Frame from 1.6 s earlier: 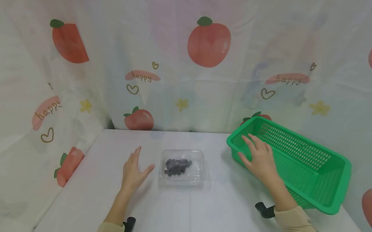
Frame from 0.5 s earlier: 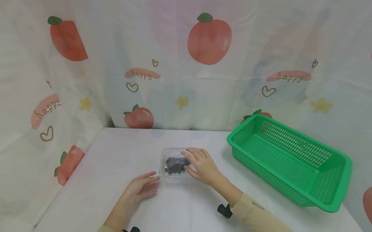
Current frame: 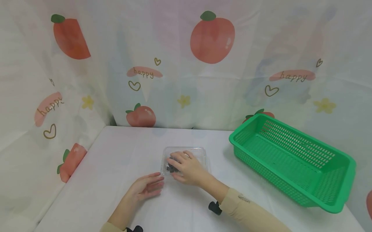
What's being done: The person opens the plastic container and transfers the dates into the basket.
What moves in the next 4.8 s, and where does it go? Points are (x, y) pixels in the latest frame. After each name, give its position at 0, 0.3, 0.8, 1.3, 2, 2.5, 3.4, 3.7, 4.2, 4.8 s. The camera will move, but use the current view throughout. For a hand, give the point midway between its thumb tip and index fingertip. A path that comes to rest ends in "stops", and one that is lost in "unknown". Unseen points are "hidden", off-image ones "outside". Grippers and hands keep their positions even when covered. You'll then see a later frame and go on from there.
right hand: (176, 166) (171, 172) (171, 172) (171, 173) (170, 173) (170, 174) (172, 174) (173, 173) (173, 170) (173, 160)

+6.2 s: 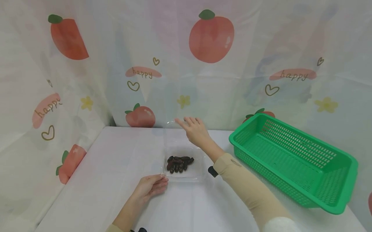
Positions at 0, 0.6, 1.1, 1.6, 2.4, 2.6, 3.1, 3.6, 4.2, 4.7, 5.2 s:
dark brown date: (191, 160) (191, 160) (191, 160) (191, 160) (191, 160) (191, 160) (192, 163) (191, 163) (191, 163) (193, 158) (208, 145)
left hand: (172, 175) (172, 175) (171, 175) (171, 175) (165, 166) (167, 165) (170, 167) stops
right hand: (188, 124) (193, 125) (193, 129) (195, 133) (196, 149) (197, 156) (200, 161) (201, 162) (201, 161) (202, 157) (217, 146)

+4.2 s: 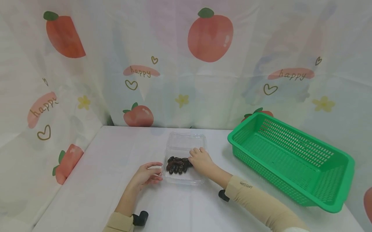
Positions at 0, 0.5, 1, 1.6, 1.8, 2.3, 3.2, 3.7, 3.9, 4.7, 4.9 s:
dark brown date: (190, 163) (192, 157) (207, 145) (236, 135) (240, 135) (247, 141) (246, 157) (246, 157) hidden hidden hidden
right hand: (199, 161) (201, 156) (216, 145) (243, 136) (248, 137) (253, 141) (255, 145) (250, 135) (239, 135) (201, 154) (197, 159)

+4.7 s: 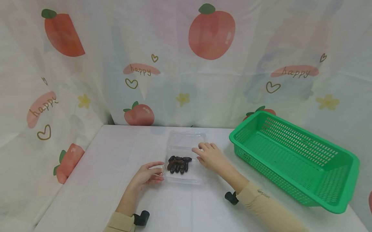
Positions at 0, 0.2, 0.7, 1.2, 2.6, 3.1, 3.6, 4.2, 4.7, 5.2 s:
dark brown date: (187, 167) (187, 167) (187, 167) (187, 167) (191, 158) (199, 152) (211, 149) (232, 142) (248, 140) (258, 144)
right hand: (202, 154) (198, 158) (195, 163) (195, 164) (199, 156) (207, 150) (220, 148) (240, 142) (256, 142) (267, 145)

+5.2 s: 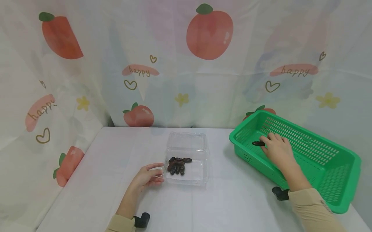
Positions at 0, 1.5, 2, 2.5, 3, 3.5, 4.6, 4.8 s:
dark brown date: (258, 144) (254, 152) stops
right hand: (267, 145) (267, 147) (248, 142) (218, 151) (198, 161) (191, 166) stops

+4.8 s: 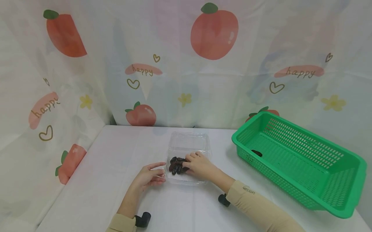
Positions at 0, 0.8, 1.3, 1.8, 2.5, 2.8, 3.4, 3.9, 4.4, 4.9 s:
dark brown date: (185, 170) (200, 152) (226, 145) (255, 144) (275, 153) (275, 156) (276, 164) stops
right hand: (192, 169) (209, 152) (235, 147) (260, 145) (280, 153) (283, 159) (282, 160) (270, 148) (232, 150) (204, 159)

